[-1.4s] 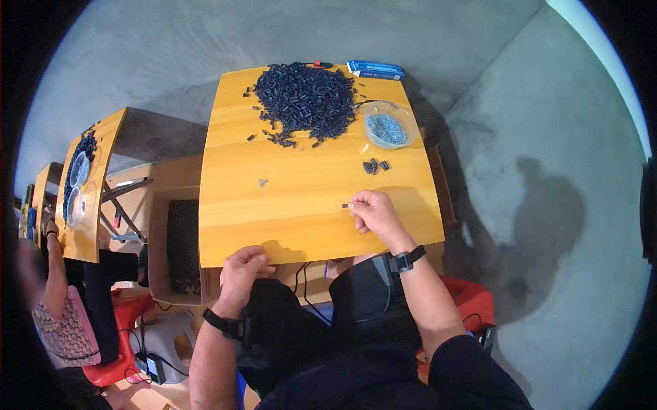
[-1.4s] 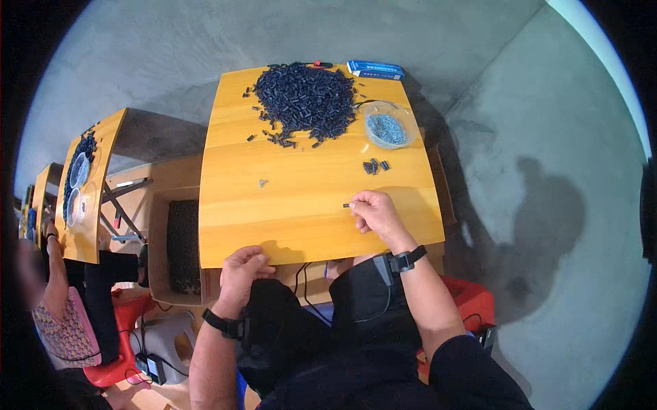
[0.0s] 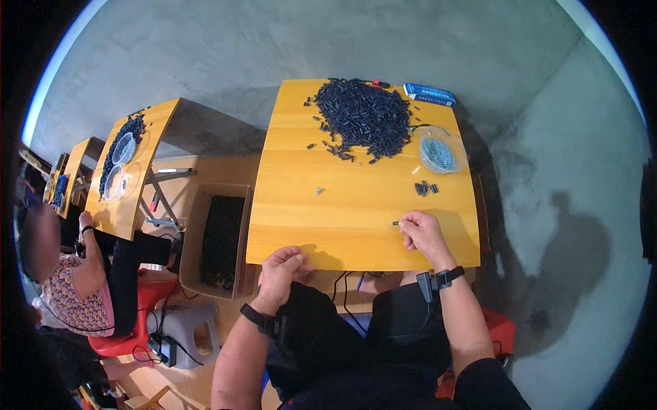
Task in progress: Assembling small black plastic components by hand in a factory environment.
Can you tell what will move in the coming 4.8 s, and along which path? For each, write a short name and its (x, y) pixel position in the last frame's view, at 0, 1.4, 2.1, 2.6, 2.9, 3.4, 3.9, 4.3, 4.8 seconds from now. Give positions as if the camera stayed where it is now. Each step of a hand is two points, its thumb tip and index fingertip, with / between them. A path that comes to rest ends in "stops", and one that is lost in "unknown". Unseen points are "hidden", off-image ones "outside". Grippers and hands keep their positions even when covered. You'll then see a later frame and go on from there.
small black plastic component: (396, 222) (367, 229) (340, 249) (333, 274) (333, 274) (325, 266) (326, 265) (324, 264) (335, 254)
left hand: (300, 255)/(302, 251) (296, 254)/(298, 251) (323, 259)/(320, 236) (336, 272)/(337, 262) (334, 272)/(334, 264) (326, 266)/(328, 257) (326, 264)/(331, 256) (326, 263)/(330, 256) (321, 260)/(321, 250)
right hand: (403, 224)/(402, 228) (373, 230)/(373, 234) (350, 243)/(350, 249) (346, 266)/(346, 270) (345, 266)/(346, 270) (348, 264)/(338, 262) (344, 263)/(336, 258) (341, 263)/(336, 257) (351, 253)/(349, 248)

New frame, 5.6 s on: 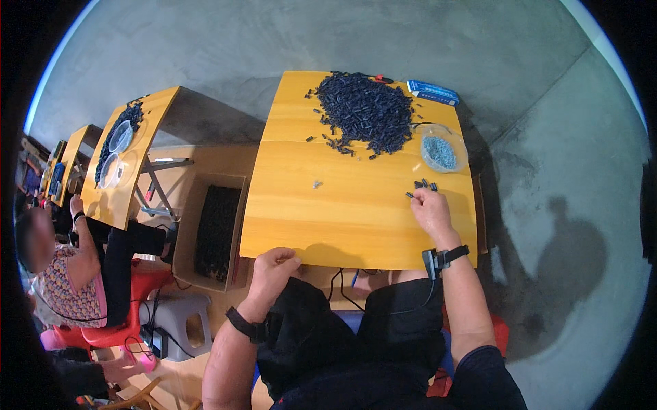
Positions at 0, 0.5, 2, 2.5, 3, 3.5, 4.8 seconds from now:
small black plastic component: hidden hidden (310, 255) (308, 255) (305, 262) (304, 262) (307, 271)
left hand: (297, 260)/(294, 255) (294, 261)/(291, 256) (308, 258)/(311, 250) (305, 260)/(308, 256) (306, 270)/(309, 262) (305, 266)/(307, 262) (306, 275)/(309, 271)
right hand: (415, 199)/(415, 197) (396, 176)/(395, 171) (317, 260)/(312, 252) (314, 255)/(312, 250) (314, 261)/(312, 262) (337, 210)/(335, 214) (368, 212)/(370, 205)

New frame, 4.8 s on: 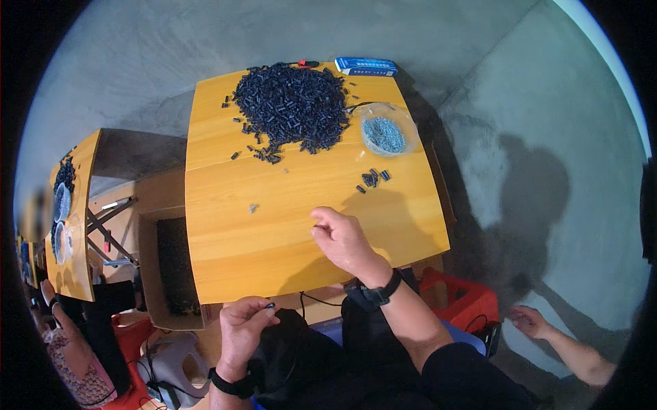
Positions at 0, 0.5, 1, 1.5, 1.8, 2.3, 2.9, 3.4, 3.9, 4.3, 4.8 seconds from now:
small black plastic component: (270, 305) (267, 298) (266, 302) (270, 300) (264, 295) (258, 294) (246, 295) (251, 293) (251, 290) (254, 290) (249, 290)
small black plastic component: hidden hidden hidden hidden hidden hidden hidden (302, 196) (282, 210) stops
tiny silver metal insert: hidden hidden (291, 279) (285, 292) (291, 250) hidden hidden hidden (261, 261) (256, 284) (262, 267)
left hand: (270, 311)/(272, 306) (268, 302)/(270, 299) (267, 307)/(266, 300) (269, 309)/(270, 298) (263, 302)/(263, 294) (259, 300)/(260, 293) (249, 298)/(249, 293) (252, 296)/(254, 293) (252, 297)/(252, 289) stops
right hand: (316, 224)/(316, 215) (339, 226)/(333, 223) (299, 278)/(292, 271) (293, 286)/(286, 278) (293, 244)/(290, 243) (304, 188)/(308, 186) (293, 162)/(297, 164) (302, 169)/(295, 160) (267, 260)/(262, 257) (263, 283)/(259, 281) (271, 267)/(259, 264)

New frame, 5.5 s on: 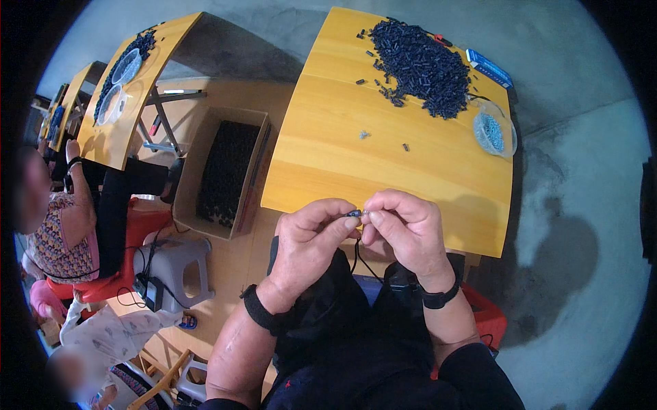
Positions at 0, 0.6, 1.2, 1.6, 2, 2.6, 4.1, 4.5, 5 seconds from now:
small black plastic component: (354, 213) (356, 216) (348, 208) (348, 209) (344, 206) (341, 207) (357, 220) stops
tiny silver metal insert: (365, 212) (365, 216) (366, 210) (366, 206) (388, 181) (391, 185) (373, 216) (369, 221) (367, 223)
left hand: (350, 222)/(353, 211) (351, 224)/(355, 215) (344, 213)/(350, 205) (344, 215)/(350, 207) (341, 211)/(344, 207) (340, 212)/(342, 207) (352, 226)/(356, 218) stops
right hand: (375, 213)/(367, 210) (375, 219)/(367, 216) (375, 215)/(370, 205) (374, 209)/(367, 202) (400, 182)/(391, 177) (402, 188)/(394, 177) (381, 216)/(375, 215) (379, 222)/(372, 220) (375, 225)/(371, 220)

